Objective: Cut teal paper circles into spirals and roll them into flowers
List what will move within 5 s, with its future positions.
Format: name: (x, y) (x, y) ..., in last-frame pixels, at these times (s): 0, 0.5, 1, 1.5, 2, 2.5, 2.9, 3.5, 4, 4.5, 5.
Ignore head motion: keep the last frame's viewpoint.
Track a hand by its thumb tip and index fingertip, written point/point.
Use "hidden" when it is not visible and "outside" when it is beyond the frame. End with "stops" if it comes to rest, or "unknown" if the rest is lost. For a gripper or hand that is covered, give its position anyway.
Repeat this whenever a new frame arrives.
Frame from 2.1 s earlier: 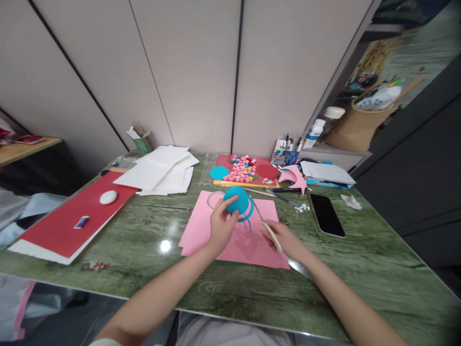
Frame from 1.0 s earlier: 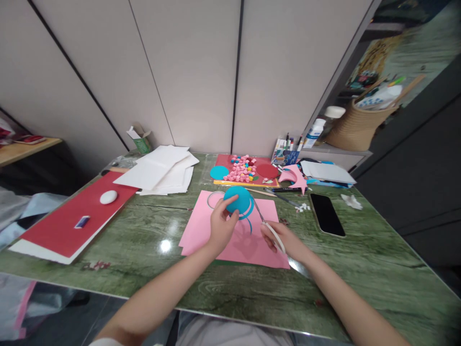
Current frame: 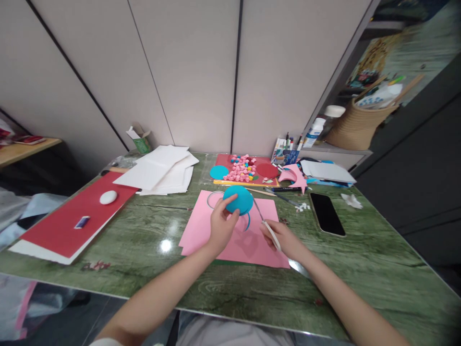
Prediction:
white-handled scissors: (264, 223) (293, 205) (292, 204) (266, 220) (257, 223) stops
right hand: (258, 228)/(267, 238) (300, 200)/(287, 212) (302, 203)/(283, 206) (274, 224)/(255, 234) (263, 230)/(251, 238) (262, 227)/(252, 237) (262, 225)/(253, 235) stops

